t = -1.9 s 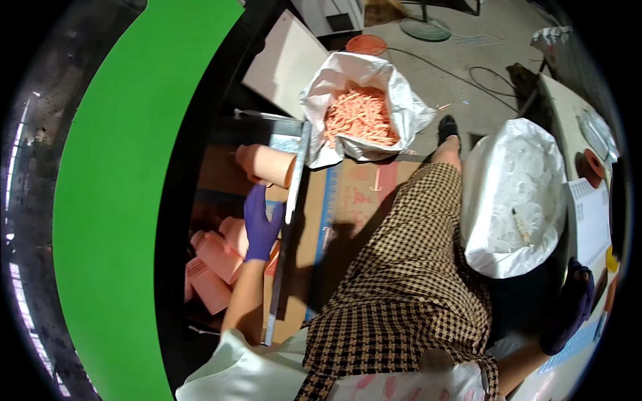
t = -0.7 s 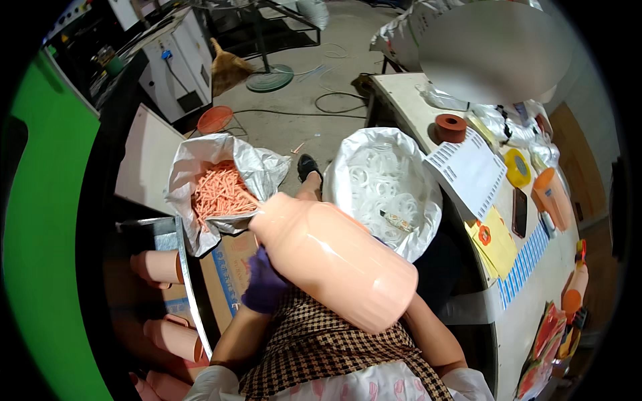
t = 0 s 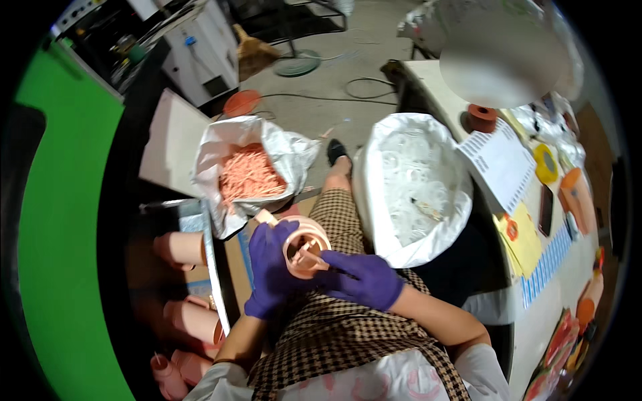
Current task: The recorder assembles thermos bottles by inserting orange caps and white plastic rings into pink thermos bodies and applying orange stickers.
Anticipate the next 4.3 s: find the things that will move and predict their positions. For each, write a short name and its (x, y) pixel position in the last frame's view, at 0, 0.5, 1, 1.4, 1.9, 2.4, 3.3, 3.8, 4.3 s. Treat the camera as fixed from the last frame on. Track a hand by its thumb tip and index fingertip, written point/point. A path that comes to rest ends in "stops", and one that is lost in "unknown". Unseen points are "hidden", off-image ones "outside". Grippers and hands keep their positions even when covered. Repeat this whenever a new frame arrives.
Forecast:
pink thermos body: (304, 249) (302, 239) (300, 234) (298, 230) (296, 224) (304, 229) (343, 242) (354, 233) (336, 227)
translucent white plastic ring: hidden hidden hidden hidden (402, 186) (406, 217) (409, 287) (441, 317) hidden
pink plastic sprue stick: (312, 258) (318, 240) hidden hidden hidden hidden hidden hidden hidden
left hand: (316, 258)/(299, 230) (335, 251)/(323, 227) (341, 232)/(327, 199) (343, 236)/(326, 201) (325, 251)/(297, 215) (335, 254)/(305, 219) (366, 260)/(338, 198) (373, 254)/(351, 183) (371, 249)/(368, 197)
right hand: (332, 290)/(321, 277) (322, 262)/(316, 253) (424, 197)/(430, 194) (416, 202)/(423, 194) (406, 191)/(413, 185) (404, 195)/(414, 184) (403, 293)/(399, 277) (440, 322)/(446, 305) (440, 287)/(442, 280)

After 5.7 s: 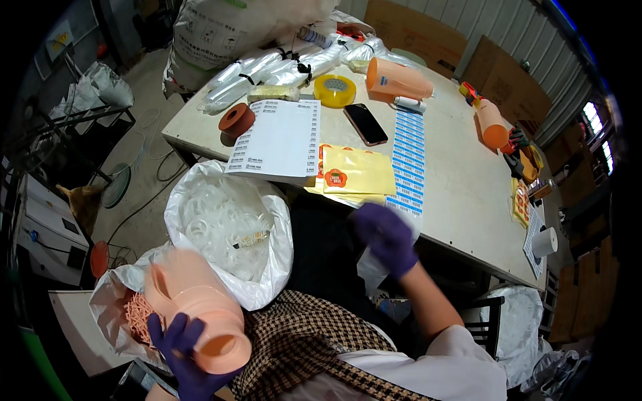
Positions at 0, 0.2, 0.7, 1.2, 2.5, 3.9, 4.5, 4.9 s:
pink thermos body: (198, 309) (231, 271) (237, 278) (238, 273) (235, 307) (219, 313) (244, 297) (245, 299)
small knife with wrapped handle: (251, 240) (251, 240) (251, 240) (251, 240) (251, 240) (251, 240) (268, 208) (282, 183)
round orange sticker: (335, 178) (335, 178) (335, 178) (335, 178) (345, 175) (245, 309) hidden hidden
left hand: (233, 345)/(211, 336) (266, 335)/(270, 329) (262, 332)/(280, 326) (265, 327)/(284, 321) (186, 267)/(193, 249) (165, 280)/(173, 268) (213, 244)/(215, 247) (211, 251)/(213, 247)
right hand: (358, 234)/(356, 217) (407, 215)/(412, 200) (410, 226)/(412, 217) (230, 235)/(236, 233) (347, 172)/(351, 165) (259, 281)/(260, 247) (250, 233)/(244, 230) (275, 190)/(270, 171)

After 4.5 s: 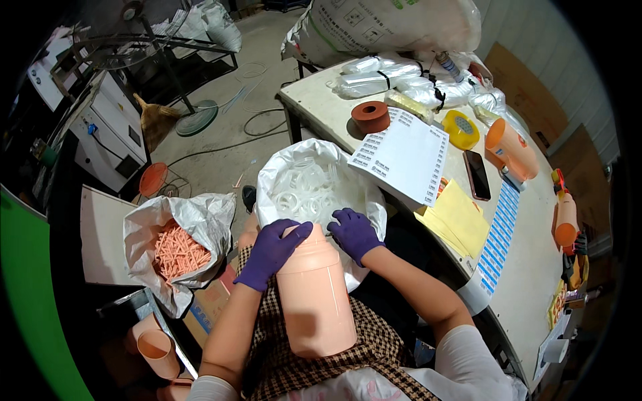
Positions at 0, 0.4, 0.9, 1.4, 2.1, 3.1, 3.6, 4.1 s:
pink thermos body: (314, 293) (319, 288) (325, 292) (319, 294) (313, 296) (291, 285) (461, 128) hidden
small knife with wrapped handle: (371, 217) (399, 202) (392, 181) (382, 174) (348, 281) (356, 219) stops
left hand: (307, 231)/(303, 233) (300, 235)/(302, 232) (309, 233)/(311, 230) (308, 231)/(305, 223) (317, 233)/(318, 220) (224, 233)/(236, 223) (247, 254)/(247, 242) outside
right hand: (335, 231)/(331, 225) (392, 207)/(395, 188) (389, 181)/(389, 178) (385, 180)/(386, 172) (352, 289)/(338, 276) (347, 304)/(325, 267) (450, 192)/(459, 173) (419, 169)/(412, 155)

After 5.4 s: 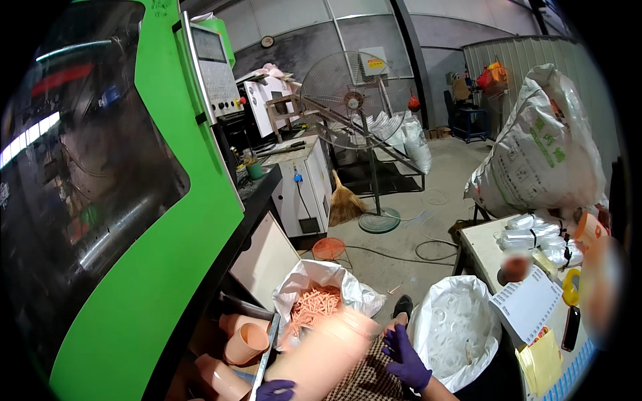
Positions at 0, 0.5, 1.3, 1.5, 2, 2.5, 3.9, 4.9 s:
pink thermos body: (321, 356) (335, 370) (345, 350) (315, 310) (296, 283) (286, 352) (354, 363) (424, 376)
translucent white plastic ring: hidden hidden hidden hidden (467, 339) (414, 380) hidden hidden
pink plastic sprue stick: hidden (332, 372) (313, 318) (308, 304) (292, 281) hidden hidden hidden
left hand: (295, 395)/(296, 386) (343, 388)/(322, 341) (355, 362)/(343, 333) (312, 309)/(282, 278) (290, 284)/(256, 259) (307, 320)/(282, 295) (377, 389)/(382, 368) outside
right hand: (381, 363)/(393, 330) (329, 392)/(353, 346) (347, 378)/(337, 358) (385, 362)/(384, 347) (462, 342)/(467, 338) (417, 383)/(417, 381) (360, 387)/(362, 387) unknown

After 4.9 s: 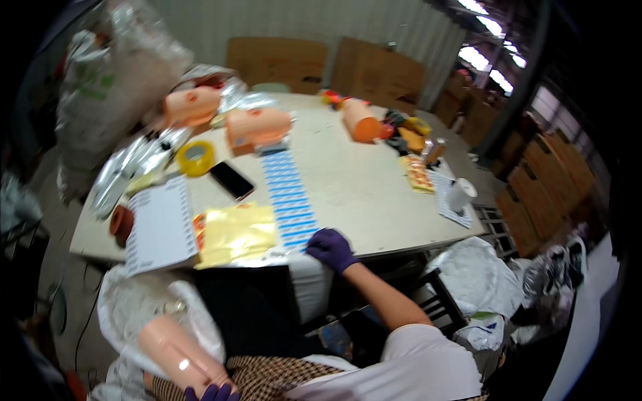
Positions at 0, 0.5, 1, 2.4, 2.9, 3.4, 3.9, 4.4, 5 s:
pink thermos body: (184, 358) (197, 350) (196, 354) (213, 380) (217, 365) (212, 374) (218, 360) (202, 364) (199, 360)
small knife with wrapped handle: (173, 308) (173, 308) (173, 308) (173, 308) (173, 308) (173, 308) (183, 308) (195, 308) (252, 217)
yellow sticker backing sheet: (239, 232) (239, 232) (239, 232) (253, 195) (255, 282) hidden hidden hidden hidden
left hand: (225, 400)/(230, 391) (233, 396)/(241, 382) (202, 397)/(213, 380) (151, 375)/(160, 362) (156, 361)/(162, 355) (146, 363)/(152, 346) (163, 343)/(152, 332) (169, 354)/(159, 343) (254, 267)/(247, 244)
right hand: (308, 251)/(311, 246) (198, 305)/(199, 299) (159, 330)/(150, 306) (264, 205)/(263, 200) (264, 275)/(264, 270) (264, 292)/(265, 280) (184, 306)/(182, 303) (202, 304)/(188, 293) (250, 230)/(246, 223)

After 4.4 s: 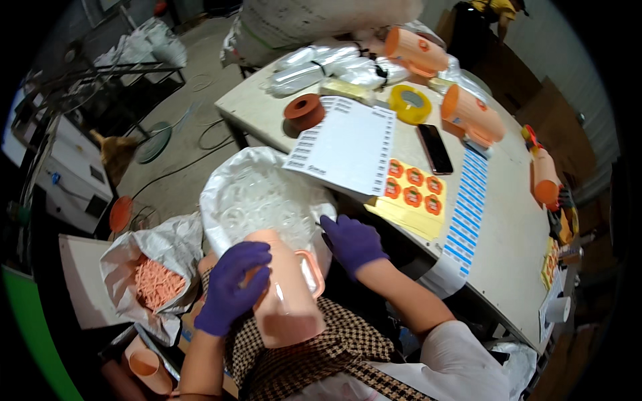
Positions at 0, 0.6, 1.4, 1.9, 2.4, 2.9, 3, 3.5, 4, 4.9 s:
pink thermos body: (284, 291) (283, 285) (283, 285) (291, 288) (288, 289) (294, 298) (299, 294) (321, 282) (315, 287) (309, 291)
small knife with wrapped handle: (326, 239) (444, 192) (313, 290) (323, 233) (334, 167) (330, 172) (326, 171) (334, 170) (368, 136) (308, 274)
round orange sticker: (412, 196) (412, 197) (294, 281) (296, 294) (300, 303) (321, 293) (328, 290) hidden hidden hidden
left hand: (268, 269)/(268, 253) (403, 239)/(413, 214) (214, 262)/(217, 249) (304, 293)/(281, 251) (261, 238)/(262, 236) (282, 227)/(272, 233) (295, 221)/(285, 220) (305, 192)/(323, 167) (315, 238)/(305, 211) (305, 271)/(299, 213)
right hand: (333, 237)/(326, 218) (422, 203)/(422, 193) (317, 303)/(307, 288) (324, 313)/(310, 298) (349, 183)/(345, 171) (345, 183)/(338, 172) (344, 182)/(335, 169) (346, 181)/(340, 172) (365, 139)/(359, 129) (341, 275)/(322, 278)

